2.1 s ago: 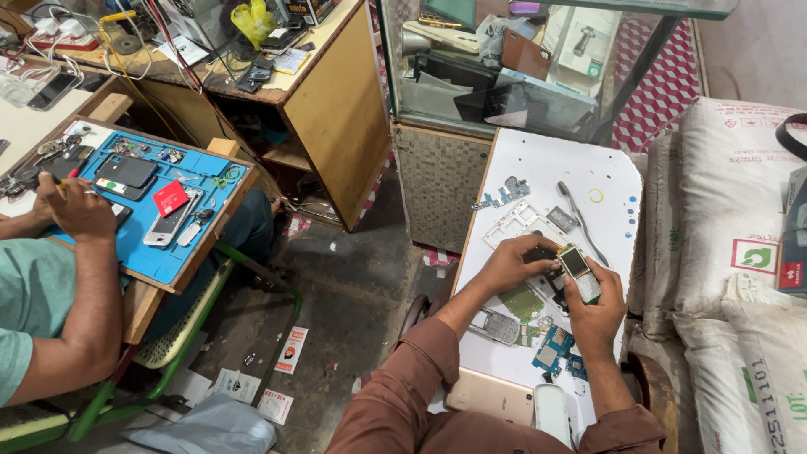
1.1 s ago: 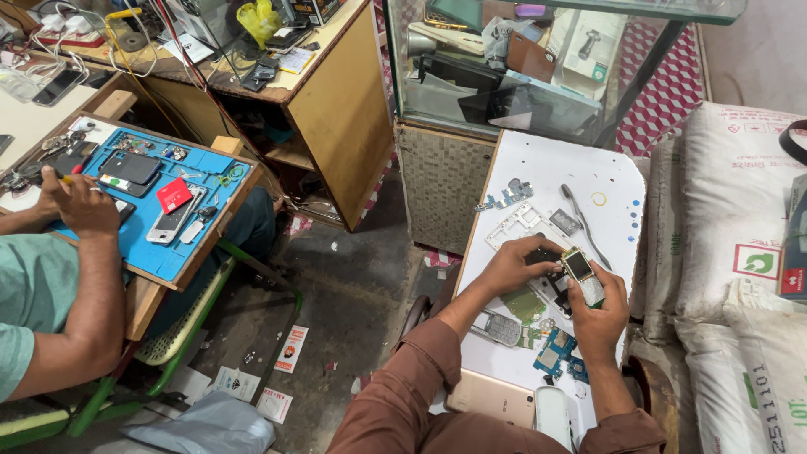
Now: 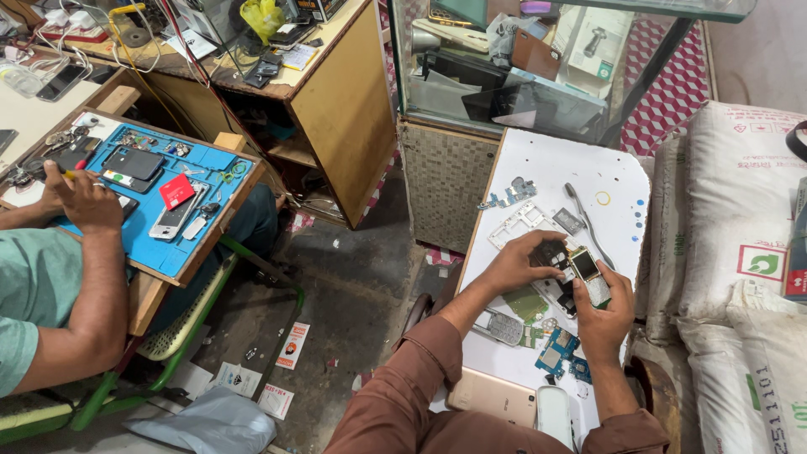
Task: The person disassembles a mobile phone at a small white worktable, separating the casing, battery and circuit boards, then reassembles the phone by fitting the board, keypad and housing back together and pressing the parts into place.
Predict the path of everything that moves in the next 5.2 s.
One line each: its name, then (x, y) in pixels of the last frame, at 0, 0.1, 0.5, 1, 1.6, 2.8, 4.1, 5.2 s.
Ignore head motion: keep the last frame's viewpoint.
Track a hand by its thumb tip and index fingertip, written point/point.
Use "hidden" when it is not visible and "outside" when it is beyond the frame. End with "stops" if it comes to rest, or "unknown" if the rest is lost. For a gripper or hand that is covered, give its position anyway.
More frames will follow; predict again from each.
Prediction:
black plastic phone housing frame: (555, 265) (555, 265) (555, 263) (557, 265) (560, 264) (563, 272) (566, 280) (567, 280)

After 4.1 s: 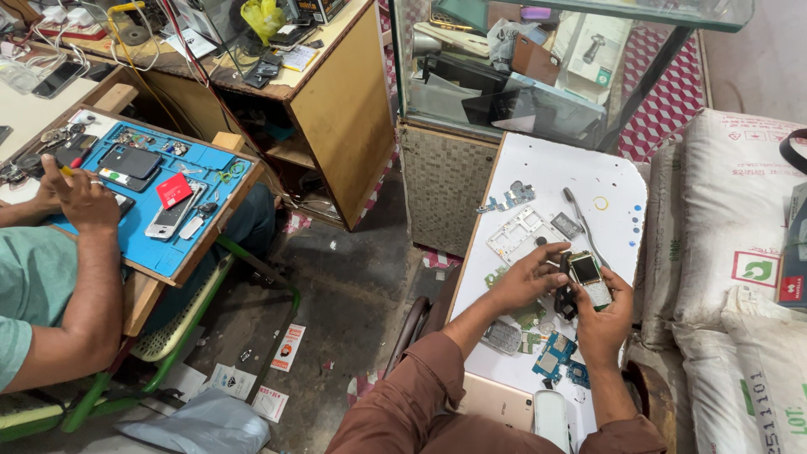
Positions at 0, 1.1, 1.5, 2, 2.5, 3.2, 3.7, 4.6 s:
phone circuit board with small screen: (590, 279) (588, 279) (578, 284) (579, 283) (573, 284) (584, 285) (582, 291) (587, 284)
black plastic phone housing frame: (564, 285) (565, 285) (549, 285) (549, 279) (549, 281) (545, 276) (533, 256) (571, 276)
left hand: (565, 279)/(568, 245) (567, 281)/(567, 245) (551, 279)/(548, 243) (546, 277)/(544, 241) (548, 278)/(550, 244) (537, 269)/(538, 234) (526, 253)/(519, 242) (555, 305)/(560, 287)
right hand: (574, 285)/(601, 267) (584, 279)/(599, 266) (579, 282)/(594, 275) (581, 291)/(588, 284) (580, 293)/(586, 284) (591, 295)/(596, 287) (588, 297)/(595, 289) (587, 290)/(592, 282)

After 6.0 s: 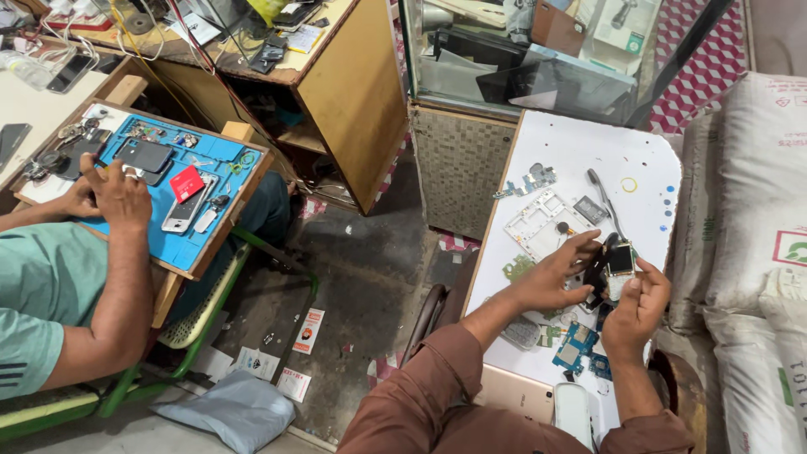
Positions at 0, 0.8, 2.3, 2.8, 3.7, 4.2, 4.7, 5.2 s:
phone circuit board with small screen: (620, 269) (610, 266) (617, 266) (622, 268) (605, 266) stops
black plastic phone housing frame: (598, 267) (582, 257) (590, 287) (592, 281) (585, 276) (584, 263) (582, 255) (581, 254)
left hand: (590, 291)/(595, 230) (590, 279)/(584, 216) (588, 267)/(593, 254) (583, 257)/(586, 244) (573, 243)/(572, 233) (574, 251)/(577, 223) (575, 252)/(577, 222) (580, 258)/(583, 223)
right hand: (636, 275)/(641, 258) (625, 274)/(626, 259) (633, 274)/(634, 258) (642, 275)/(640, 259) (619, 270)/(617, 258) (606, 268)/(620, 256) (589, 273)/(615, 255) (594, 272)/(612, 253)

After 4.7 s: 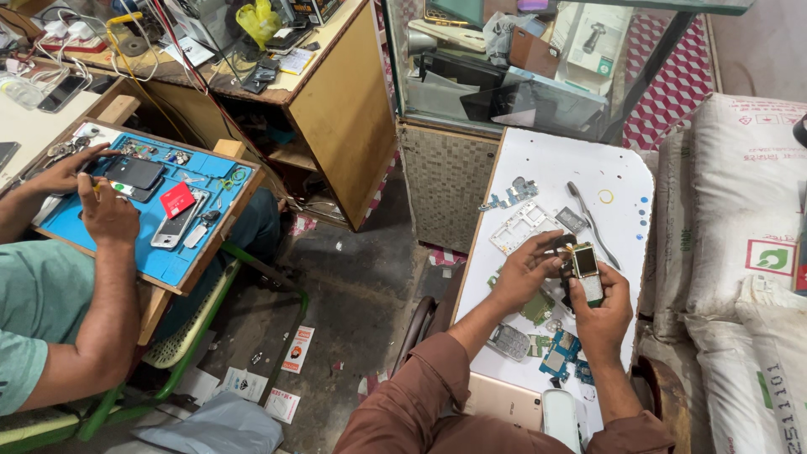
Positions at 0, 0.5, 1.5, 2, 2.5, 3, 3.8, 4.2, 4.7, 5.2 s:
phone circuit board with small screen: (588, 271) (587, 272) (576, 278) (570, 281) (570, 280) (601, 281) (589, 279) (586, 277) (594, 278) (595, 280)
black plastic phone housing frame: (565, 265) (564, 263) (558, 279) (558, 277) (558, 276) (560, 278) (537, 295) (539, 293) (525, 278) (485, 309)
left hand: (559, 262)/(560, 233) (563, 267)/(565, 234) (553, 282)/(554, 244) (558, 287)/(555, 249) (558, 287)/(555, 249) (549, 271)/(548, 237) (537, 255)/(541, 232) (545, 270)/(545, 248) (511, 250)/(507, 250) (475, 302)/(477, 288)
right hand: (573, 282)/(596, 264) (577, 281)/(594, 262) (578, 292)/(581, 274) (570, 293)/(576, 276) (571, 295)/(576, 275) (607, 296)/(596, 277) (595, 299)/(593, 274) (591, 297)/(590, 273) (602, 300)/(593, 276) (606, 301)/(595, 279)

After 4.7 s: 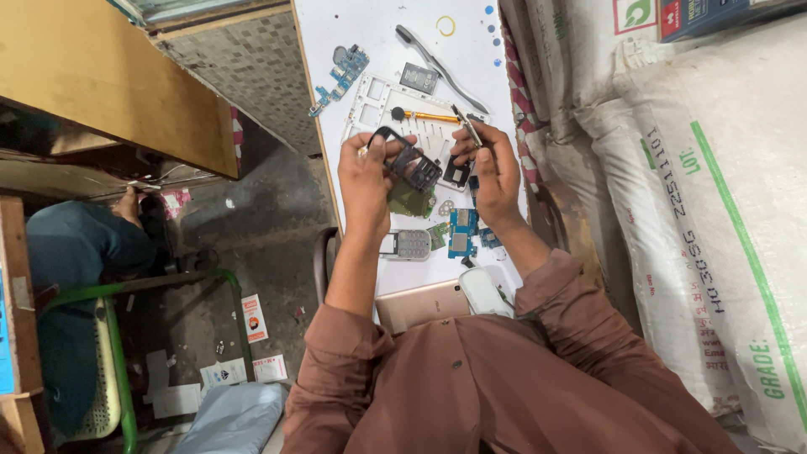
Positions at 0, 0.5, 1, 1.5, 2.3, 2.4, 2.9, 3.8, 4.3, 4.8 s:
phone circuit board with small screen: (469, 130) (472, 131) (476, 129) (475, 125) (480, 120) (479, 116) (480, 114) (470, 141) (468, 142) (463, 136)
black plastic phone housing frame: (407, 160) (382, 213) (379, 194) (393, 184) (409, 128) (413, 120) (438, 131) (406, 149) (415, 153) (423, 145)
left hand: (378, 138)/(377, 138) (368, 213)/(365, 195) (361, 209)/(366, 194) (395, 200)/(381, 164) (395, 127)/(401, 96) (412, 124)/(404, 90) (447, 139)/(428, 99) (384, 136)/(391, 102) (395, 141)/(401, 109) (422, 152)/(400, 110)
right hand: (483, 151)/(469, 126) (487, 150)/(472, 129) (490, 145)/(475, 129) (489, 140)/(476, 123) (489, 135)/(484, 111) (487, 135)/(485, 107) (475, 136)/(486, 103) (476, 155)/(471, 128) (477, 155)/(469, 129) (471, 160)/(468, 131)

